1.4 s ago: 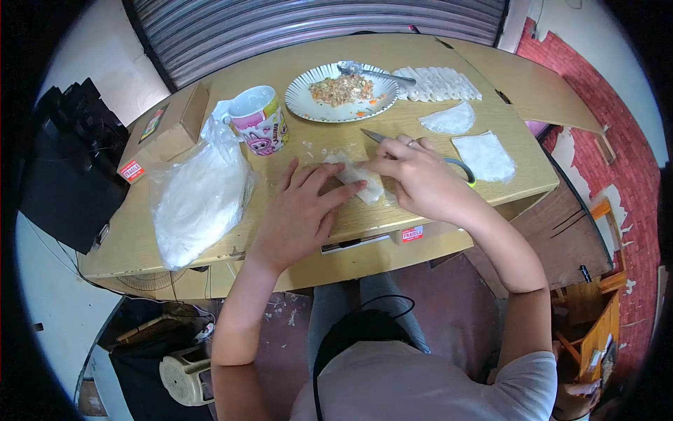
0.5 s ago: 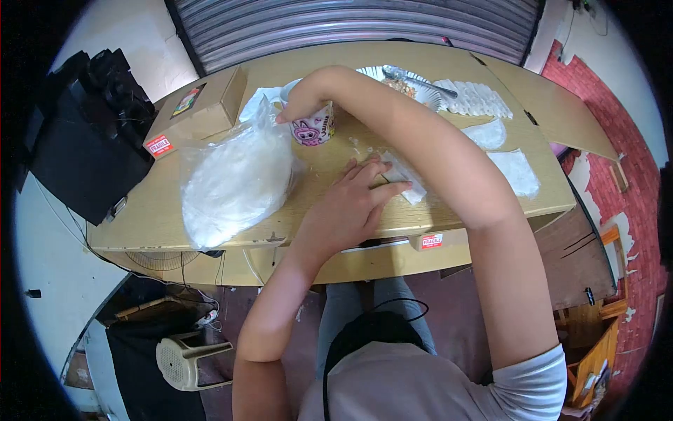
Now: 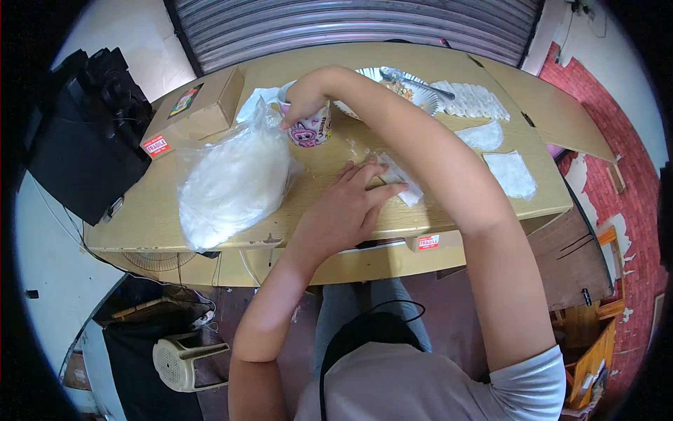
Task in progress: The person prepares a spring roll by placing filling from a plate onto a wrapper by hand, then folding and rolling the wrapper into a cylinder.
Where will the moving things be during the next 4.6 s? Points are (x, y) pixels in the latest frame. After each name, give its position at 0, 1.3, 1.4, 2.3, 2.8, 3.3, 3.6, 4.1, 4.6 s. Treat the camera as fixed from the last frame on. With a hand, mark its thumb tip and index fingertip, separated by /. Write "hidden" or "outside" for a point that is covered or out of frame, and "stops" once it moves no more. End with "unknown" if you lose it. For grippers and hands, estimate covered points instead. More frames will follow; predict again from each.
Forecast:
right hand: (279, 137)/(295, 121) (402, 163)/(395, 147) (399, 169)/(394, 141) (376, 104)/(372, 97) (254, 122)/(283, 117) (258, 124)/(290, 112) (362, 37)/(347, 68) (432, 162)/(417, 168) (433, 202)/(422, 178)

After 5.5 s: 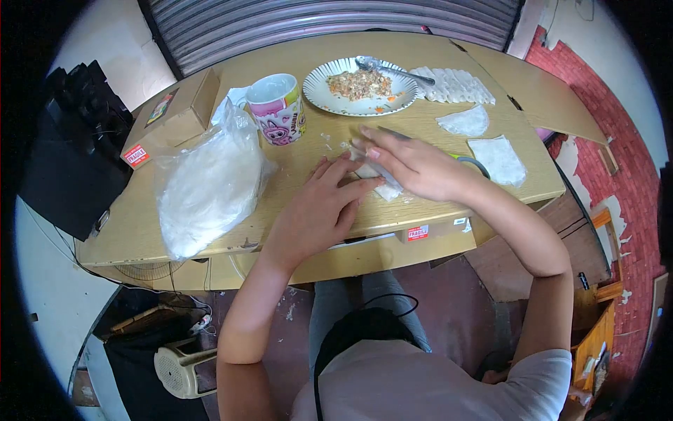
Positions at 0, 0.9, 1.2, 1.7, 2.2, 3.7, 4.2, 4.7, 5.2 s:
right hand: (370, 150)/(366, 131) (416, 191)/(398, 170) (423, 205)/(401, 174) (381, 164)/(373, 140) (396, 163)/(384, 149) (378, 164)/(367, 137) (381, 174)/(370, 146) (397, 204)/(388, 165) (401, 201)/(415, 181)

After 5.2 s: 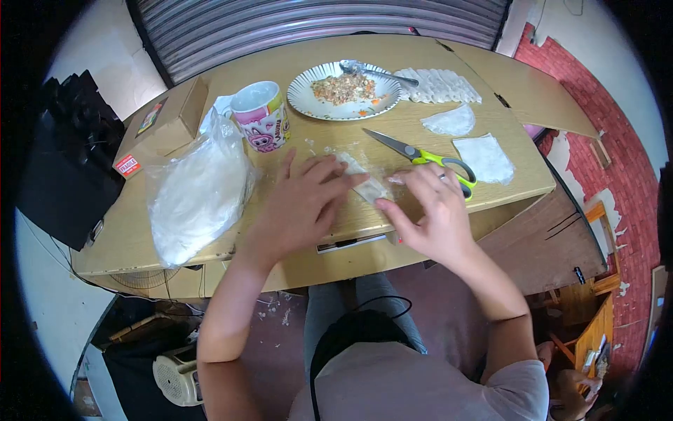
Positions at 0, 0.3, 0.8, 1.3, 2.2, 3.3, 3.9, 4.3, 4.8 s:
white spring roll: (362, 180) (355, 176) (359, 175) (362, 174) (359, 186) (347, 173) (482, 89) (477, 93) (477, 93)
left hand: (336, 197)/(360, 175) (329, 175)/(344, 163) (341, 165)/(357, 160) (347, 161)/(358, 152) (340, 182)/(346, 174) (338, 178)/(341, 150) (333, 178)/(338, 146) (331, 181)/(340, 151) (333, 181)/(340, 153)
right hand: (384, 204)/(397, 183) (369, 197)/(377, 188) (382, 186)/(382, 179) (385, 188)/(384, 178) (389, 176)/(382, 171) (364, 177)/(364, 167) (478, 83)/(482, 87) (472, 85)/(473, 85) (476, 84)/(478, 85)

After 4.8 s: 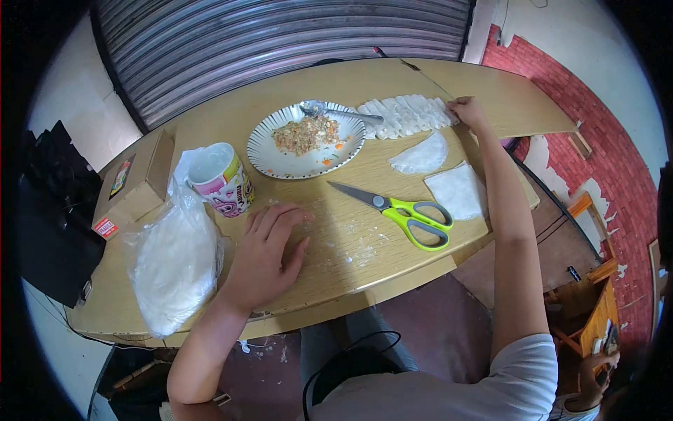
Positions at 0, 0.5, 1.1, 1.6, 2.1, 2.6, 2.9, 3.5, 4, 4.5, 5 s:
square white wrapper: (457, 191) (457, 191) (460, 193) (459, 193) (466, 185) (339, 263) (327, 260) (323, 265) (314, 271) stops
half-round white wrapper piece: (422, 156) (422, 156) (422, 156) (422, 156) (422, 156) (422, 156) (422, 156) (422, 156) (416, 158) (388, 141) (317, 256)
left hand: (301, 245)/(304, 218) (297, 242)/(301, 216) (294, 236)/(295, 215) (289, 235)/(291, 215) (284, 230)/(283, 212) (306, 251)/(304, 213) (290, 244)/(286, 224) (288, 241)/(279, 221) (279, 243)/(269, 219) (282, 229)/(267, 201) (283, 264)/(280, 255)
right hand: (445, 103)/(448, 103) (456, 106)/(455, 103) (465, 182)/(465, 171) (472, 167)/(470, 158) (485, 144)/(483, 139) (341, 201)/(342, 191) (335, 214)/(338, 207) (335, 221)/(340, 206) (409, 156)/(407, 142) (389, 139)/(397, 127) (350, 246)/(340, 235)

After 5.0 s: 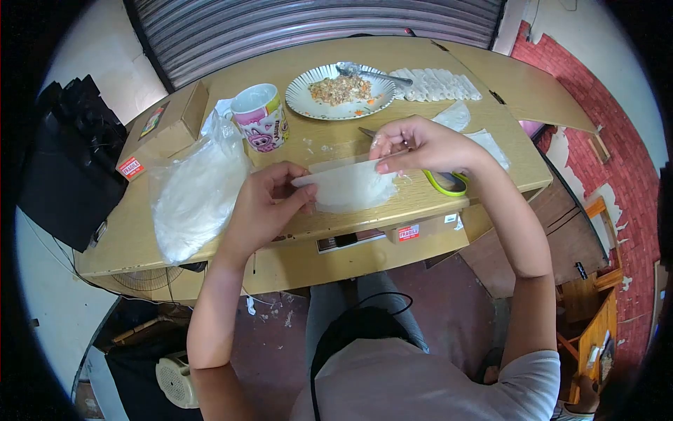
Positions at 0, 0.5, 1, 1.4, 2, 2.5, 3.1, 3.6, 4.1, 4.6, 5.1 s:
half-round white wrapper piece: (347, 181) (350, 195) (349, 198) (349, 201) (353, 196) stops
left hand: (313, 189)/(310, 181) (305, 195)/(311, 190) (314, 200)/(316, 187) (316, 206)/(318, 189) (320, 218)/(323, 190) (319, 218)/(323, 195) (310, 215)/(326, 193) (315, 214)/(327, 193) (306, 197)/(318, 184) (310, 199)/(318, 184) (314, 204)/(320, 186)
right hand: (378, 176)/(369, 167) (392, 190)/(390, 184) (390, 203)/(385, 198) (389, 205)/(385, 199) (404, 201)/(396, 186) (415, 195)/(406, 187) (394, 204)/(392, 190) (398, 198)/(396, 186) (392, 201)/(389, 186) (388, 202)/(382, 181) (381, 203)/(376, 181)

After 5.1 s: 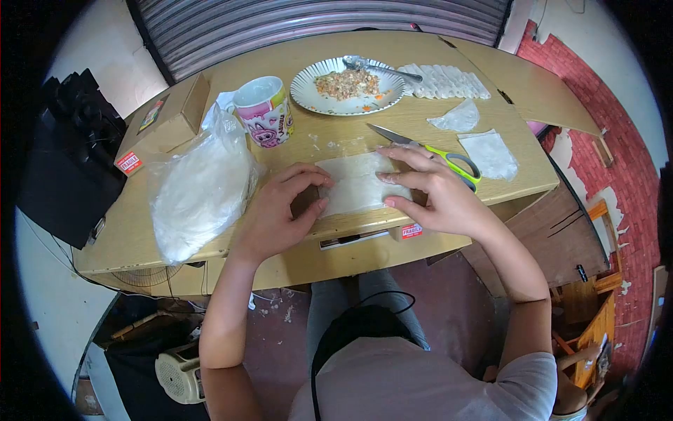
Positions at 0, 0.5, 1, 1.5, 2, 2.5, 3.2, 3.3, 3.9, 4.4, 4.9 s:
left hand: (320, 203)/(326, 185) (327, 208)/(331, 185) (334, 220)/(331, 184) (335, 219)/(332, 185) (333, 218)/(330, 183) (334, 224)/(343, 182) (342, 232)/(348, 180) (341, 231)/(347, 179) (341, 232)/(345, 194) (342, 232)/(347, 187) unknown
right hand: (390, 203)/(385, 181) (386, 206)/(378, 177) (382, 204)/(386, 177) (379, 205)/(379, 176) (377, 207)/(378, 176) (394, 200)/(386, 193) (389, 201)/(377, 175) (388, 202)/(375, 177) (385, 105)/(378, 91) (375, 90)/(362, 76) (377, 92)/(364, 81)

